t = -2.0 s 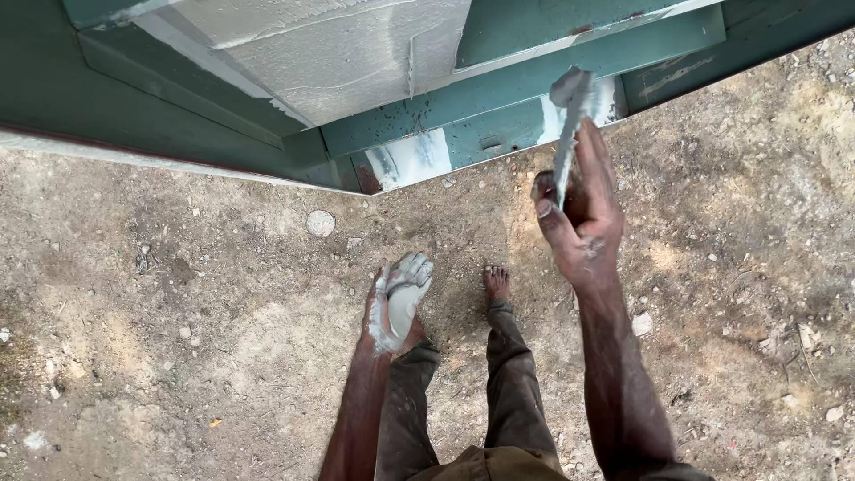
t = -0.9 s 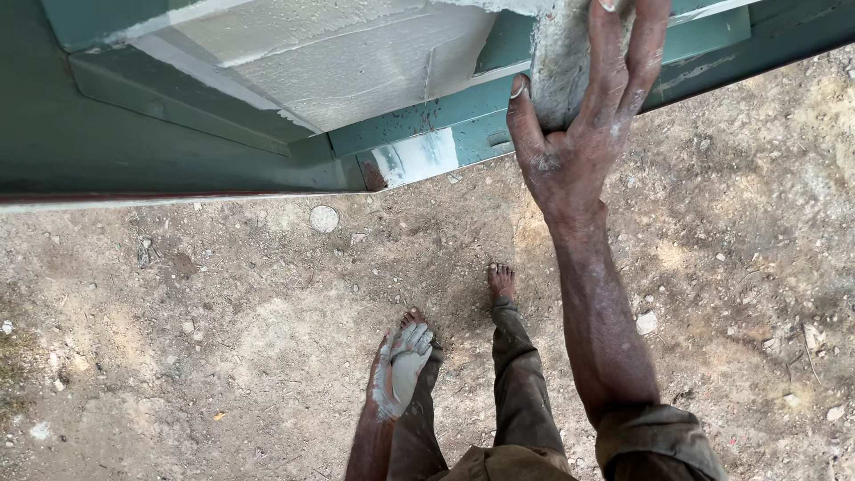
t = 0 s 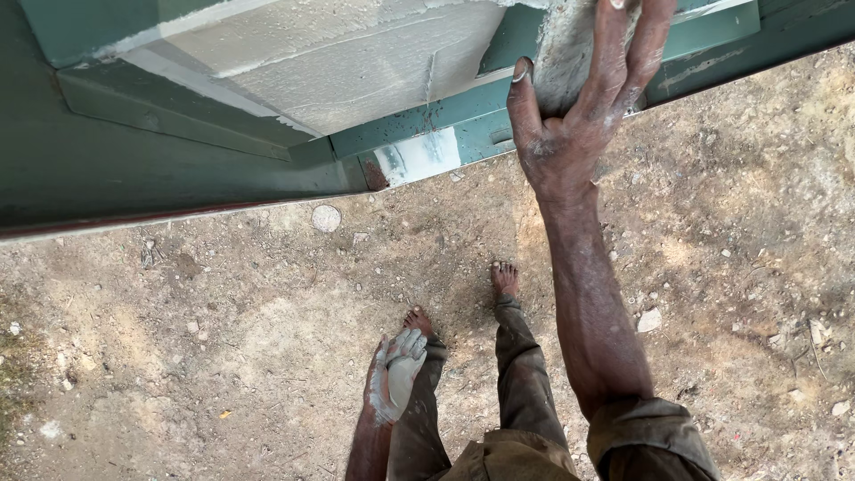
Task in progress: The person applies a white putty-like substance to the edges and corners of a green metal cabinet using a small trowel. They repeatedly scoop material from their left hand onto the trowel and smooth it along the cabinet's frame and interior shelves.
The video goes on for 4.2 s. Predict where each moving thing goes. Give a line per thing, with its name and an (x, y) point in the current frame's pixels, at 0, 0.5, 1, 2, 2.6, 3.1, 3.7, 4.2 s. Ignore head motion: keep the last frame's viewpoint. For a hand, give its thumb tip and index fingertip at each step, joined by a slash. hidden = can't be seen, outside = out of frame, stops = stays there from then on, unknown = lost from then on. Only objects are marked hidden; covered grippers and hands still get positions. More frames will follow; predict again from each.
putty-coated T-shaped trowel: (568, 33) (574, 38) (679, 58) (654, 33) (658, 55) (628, 60) (655, 11) (699, 17)
lump of white putty: (402, 377) (409, 370) (406, 364) (414, 364) (416, 356) (410, 353) (411, 359) (424, 353)
left hand: (380, 339)/(409, 327) (387, 338)/(415, 324) (385, 333)/(411, 322) (395, 325)/(425, 316) (397, 326)/(424, 312) (391, 320)/(417, 310) (394, 326)/(421, 314) (405, 321)/(430, 309)
right hand: (524, 87)/(599, 31) (525, 105)/(606, 54) (594, 111)/(707, 83) (602, 93)/(700, 30) (586, 105)/(691, 73) (586, 102)/(661, 54) (614, 27)/outside (648, 70)/(760, 17)

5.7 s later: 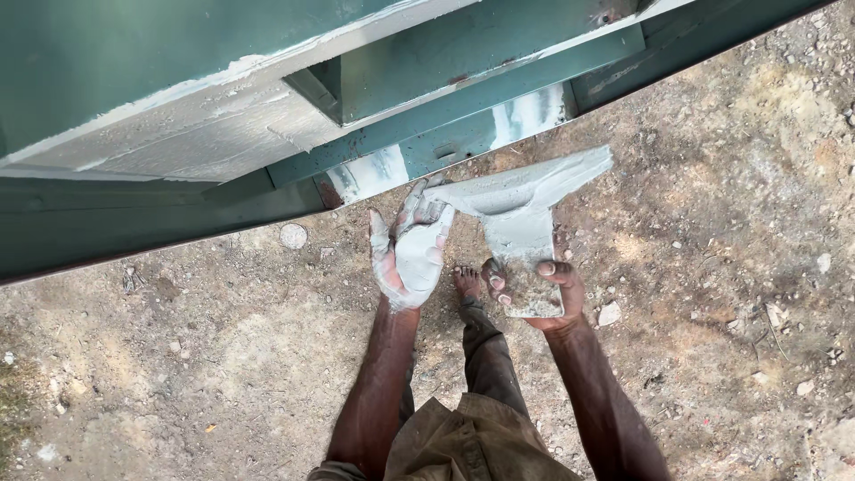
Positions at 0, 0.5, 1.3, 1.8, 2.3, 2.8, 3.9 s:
putty-coated T-shaped trowel: (518, 220) (507, 256) (607, 26) (603, 33) (609, 5) (643, 28) (658, 11)
lump of white putty: (418, 254) (435, 249) (413, 348) (414, 345) (416, 348) stops
left hand: (366, 215)/(421, 181) (402, 218)/(450, 191) (391, 313)/(420, 302) (391, 310)/(420, 300) (394, 310)/(422, 300) (394, 313)/(422, 297) (401, 311)/(425, 302)
right hand: (528, 274)/(522, 211) (515, 307)/(515, 246) (579, 73)/(657, 16) (579, 77)/(641, 27) (586, 60)/outside (603, 66)/(685, 27) (624, 54)/outside

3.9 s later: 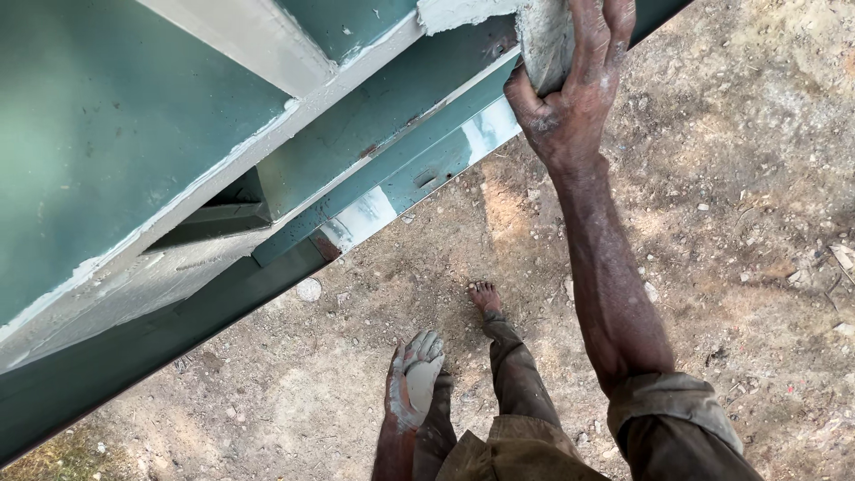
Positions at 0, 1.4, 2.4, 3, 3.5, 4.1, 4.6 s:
putty-coated T-shaped trowel: (541, 24) (420, 304) (522, 100) (476, 322) (485, 247) (273, 232) (389, 182)
lump of white putty: (421, 381) (398, 282) (442, 384) (423, 380) (408, 385) (429, 436) (415, 400)
left hand: (394, 348)/(421, 329) (359, 282)/(395, 238) (402, 385)/(416, 346) (370, 380)/(389, 330) (357, 386)/(374, 338) (384, 439)/(403, 392) (366, 397)/(387, 350)
right hand: (527, 67)/outside (469, 348)/(435, 305) (586, 133)/(526, 92) (513, 352)/(464, 315) (508, 279)/(484, 237) (338, 234)/(274, 227) (447, 212)/(397, 195)

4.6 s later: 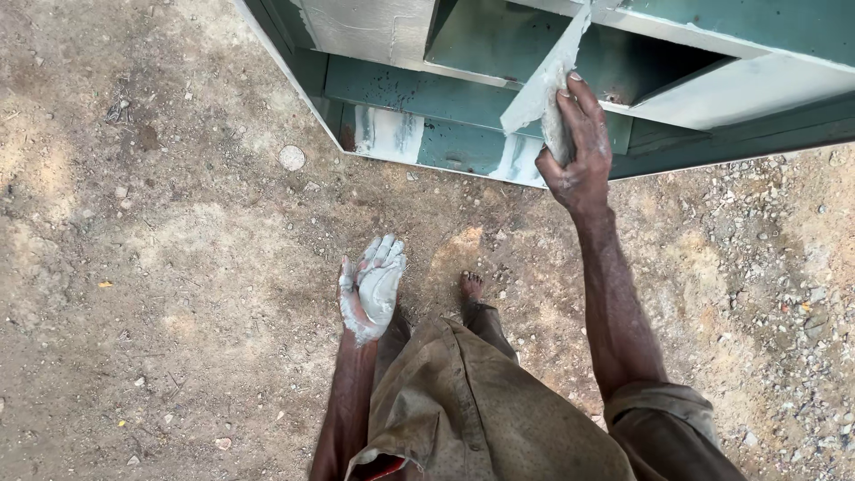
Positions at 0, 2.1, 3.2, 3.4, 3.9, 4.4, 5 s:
putty-coated T-shaped trowel: (553, 91) hidden (390, 45) (378, 153) (389, 214) hidden hidden
lump of white putty: (378, 290) (314, 328) (325, 226) (337, 207) (316, 206) (335, 308) (339, 325)
left hand: (342, 257)/(381, 236) (286, 317)/(310, 298) (297, 203)/(326, 187) (306, 178)/(336, 156) (278, 199)/(308, 164) (310, 291)/(332, 272) (315, 313)/(336, 298)
right hand: (554, 150)/(565, 98) outside (410, 78)/(386, 47) (401, 174)/(375, 155) (406, 241)/(390, 204) outside outside

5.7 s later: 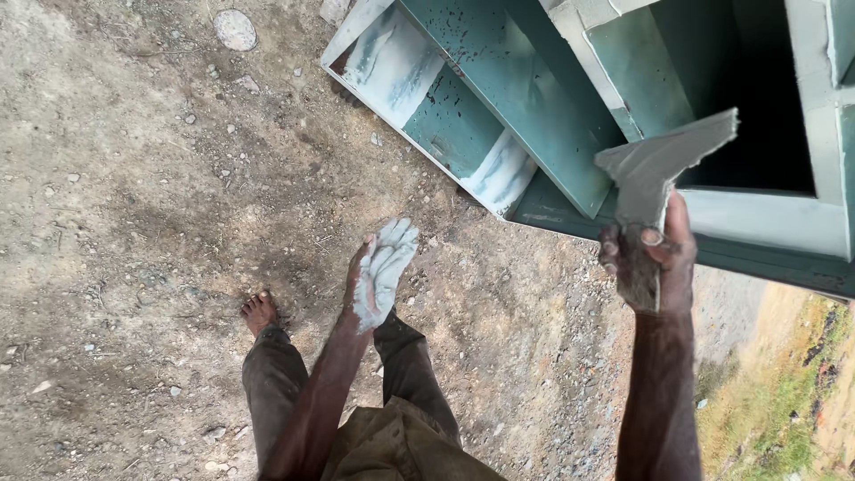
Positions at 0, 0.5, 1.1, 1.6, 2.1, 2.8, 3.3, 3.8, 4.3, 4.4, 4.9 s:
putty-coated T-shaped trowel: (648, 187) (430, 280) (603, 32) (623, 20) (643, 8) (494, 277) (498, 255) hidden hidden hidden (669, 100)
lump of white putty: (387, 274) (410, 245) (330, 318) (277, 356) (292, 346) (410, 279) (401, 264) (338, 346) (330, 340) (330, 339) (348, 318)
left hand: (364, 242)/(393, 226) (374, 224)/(414, 197) (301, 290)/(328, 272) (247, 334)/(272, 320) (265, 336)/(282, 314) (374, 238)/(427, 227) (352, 244)/(403, 216) (318, 319)/(338, 308) (311, 316)/(331, 307) (309, 317)/(329, 306) (329, 288)/(346, 277)
right hand: (631, 229)/(653, 179) (441, 332)/(444, 284) (598, 96)/(628, 33) (601, 10)/(613, 17) (628, 56)/(635, 0) (498, 324)/(478, 274) (496, 288)/(502, 245) (656, 5)/outside (670, 2)/outside (674, 24)/outside (651, 156)/(676, 107)

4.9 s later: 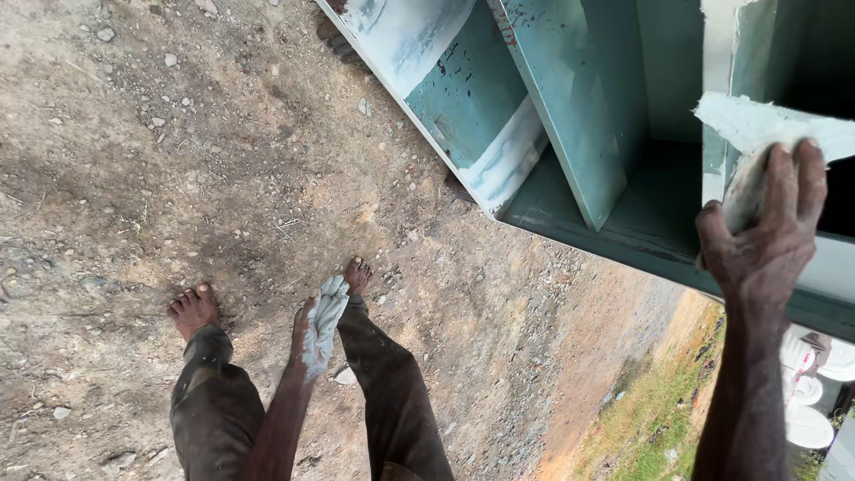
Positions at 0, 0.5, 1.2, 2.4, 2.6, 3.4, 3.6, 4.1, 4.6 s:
putty-coated T-shaped trowel: (761, 147) (472, 314) (579, 284) hidden hidden (653, 232) (517, 279) outside outside
lump of white putty: (325, 325) (435, 296) (392, 295) (330, 341) (332, 338) (531, 237) (506, 238) (386, 301) (319, 337)
left hand: (306, 289)/(328, 275) (392, 256)/(443, 242) (375, 260)/(411, 238) (313, 303)/(348, 294) (317, 301)/(352, 291) (490, 193)/(546, 180) (471, 195)/(518, 172) (358, 260)/(398, 239) (295, 301)/(331, 279)
right hand: (718, 207)/(769, 158) (473, 365)/(477, 316) (566, 324)/(582, 270) outside outside (619, 289)/(694, 231) (510, 344)/(527, 281) (841, 71)/outside outside

